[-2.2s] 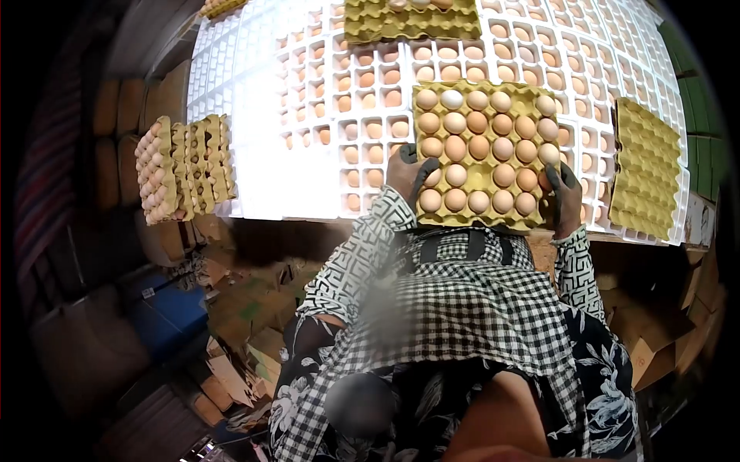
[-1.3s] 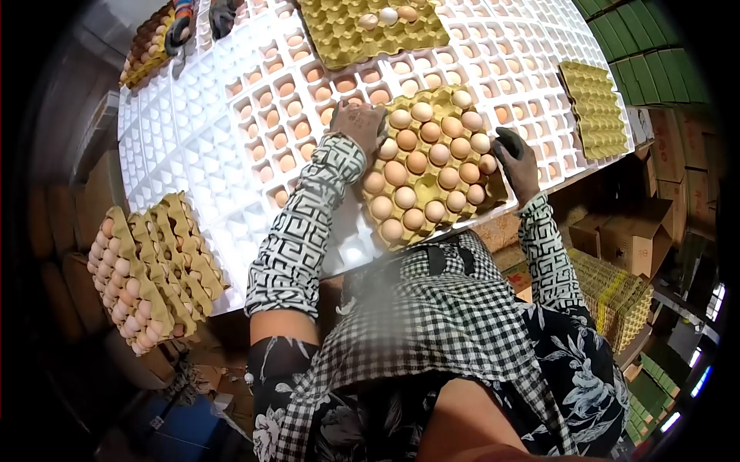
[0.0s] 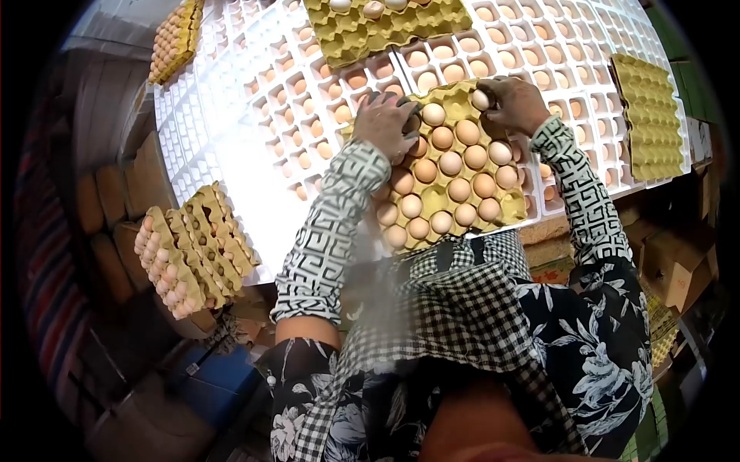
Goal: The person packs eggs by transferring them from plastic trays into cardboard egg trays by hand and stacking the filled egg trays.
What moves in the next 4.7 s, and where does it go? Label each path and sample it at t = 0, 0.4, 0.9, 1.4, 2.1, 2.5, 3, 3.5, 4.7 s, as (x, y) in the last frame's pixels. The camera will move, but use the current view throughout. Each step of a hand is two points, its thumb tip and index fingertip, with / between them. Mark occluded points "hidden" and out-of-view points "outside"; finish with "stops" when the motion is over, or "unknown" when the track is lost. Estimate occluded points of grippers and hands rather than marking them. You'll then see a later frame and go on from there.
light brown egg: hidden (381, 113) (358, 142) (297, 230) hidden hidden hidden hidden hidden
pale egg: (481, 99) (513, 89) (433, 118) (388, 146) hidden hidden hidden hidden hidden
left hand: (414, 129)/(412, 99) (375, 106)/(375, 96) (418, 158)/(408, 141) (305, 231)/(295, 224) (319, 232)/(305, 219) (371, 147)/(355, 128) (374, 175)/(363, 159) (313, 267)/(306, 258) (387, 233)/(383, 200)
right hand: (491, 110)/(480, 80) (538, 104)/(511, 80) (449, 108)/(444, 93) (398, 155)/(395, 129) (347, 201)/(344, 179) (417, 151)/(412, 144) (426, 158)/(410, 115) (398, 239)/(380, 221) (408, 191)/(408, 167)

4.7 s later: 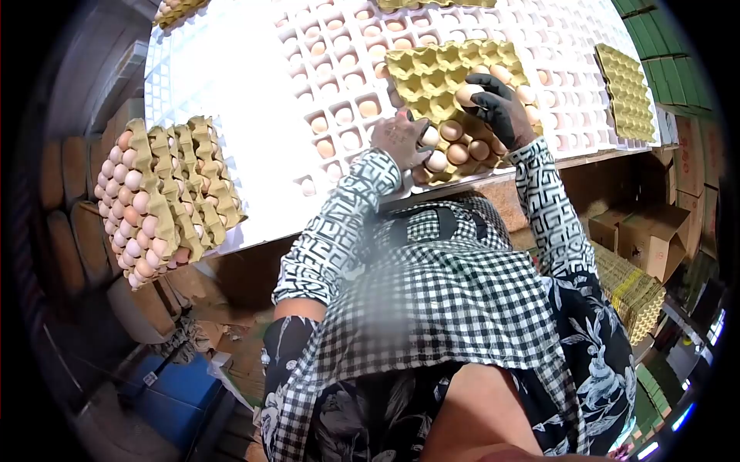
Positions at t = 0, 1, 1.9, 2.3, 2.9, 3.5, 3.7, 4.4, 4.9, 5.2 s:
brown egg: (482, 77) (482, 77) (482, 77) (482, 77) (482, 77) (472, 38) hidden hidden hidden hidden
light brown egg: (488, 98) (488, 98) (488, 98) (488, 98) (488, 98) (488, 98) (498, 73) hidden hidden hidden
left hand: (428, 157)/(425, 123) (438, 165)/(426, 133) (273, 217)/(254, 202) (264, 230)/(241, 221) (363, 171)/(354, 155) (510, 31)/(493, 23) (517, 75)/(500, 55) (532, 87)/(518, 78) (313, 159)/(321, 152) (289, 189)/(262, 178)
right hand: (474, 92)/(467, 79) (491, 147)/(489, 141) (282, 209)/(269, 195) (289, 181)/(267, 174) (548, 63)/(551, 50) (541, 41)/(533, 27) (540, 38)/(532, 29) (568, 35)/(550, 35) (409, 75)/(397, 92) (298, 146)/(298, 124)

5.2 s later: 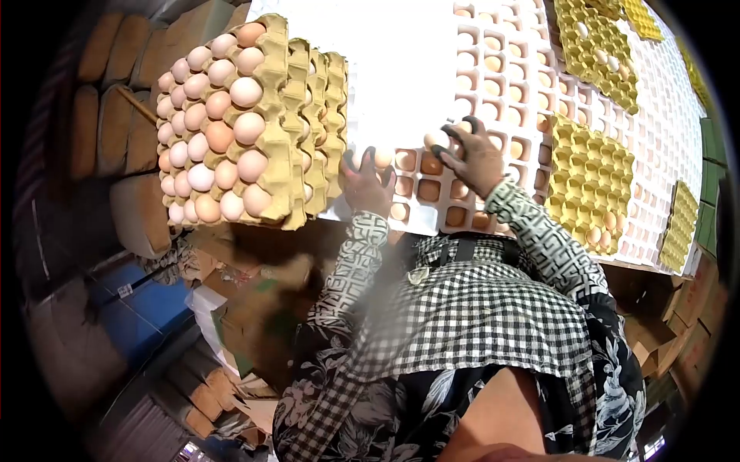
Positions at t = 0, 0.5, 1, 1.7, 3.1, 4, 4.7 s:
olive cardboard egg tray: (590, 185) (590, 185) (590, 185) (590, 185) (590, 185) (591, 170) (613, 165)
left hand: (390, 177)/(369, 152) (395, 140)/(384, 119) (401, 92)/(399, 79) (635, 202)/(631, 190) (423, 112)/(409, 95) (423, 113)/(412, 92) (560, 141)/(550, 126)
right hand: (440, 152)/(447, 129) (440, 102)/(435, 90) (563, 168)/(570, 147) (640, 224)/(644, 209) (443, 84)/(451, 68) (603, 179)/(607, 167) (656, 201)/(654, 193)

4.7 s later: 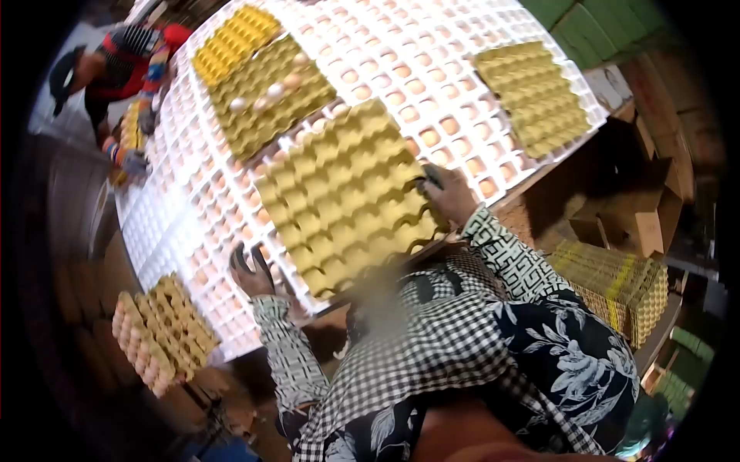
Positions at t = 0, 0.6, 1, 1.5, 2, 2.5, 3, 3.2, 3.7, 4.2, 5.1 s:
olive cardboard egg tray: (350, 196) (542, 93) (533, 91) (520, 103) stops
stack of filled cardboard egg trays: (162, 333) (162, 333) (162, 333) (162, 333) (162, 333) (167, 332) (178, 325) (172, 333) (218, 281) (264, 241) (262, 202)
left hand: (254, 250)/(242, 245) (312, 259)/(283, 249) (226, 290)/(215, 286) (196, 283)/(184, 280) (178, 389)/(166, 376) (135, 364)/(133, 359) (155, 373)/(153, 368) (161, 382)/(159, 376) (161, 339)/(159, 326) (193, 307)/(188, 296) (159, 325)/(162, 295)
right hand: (429, 181)/(428, 170) (557, 145)/(562, 142) (554, 141)/(559, 148) (335, 264)/(334, 254) (261, 277)/(262, 266) (177, 315)/(183, 310) (190, 308)/(187, 291) (181, 311)/(178, 293) (167, 303)/(172, 285) (207, 251)/(209, 251) (187, 260)/(199, 240)

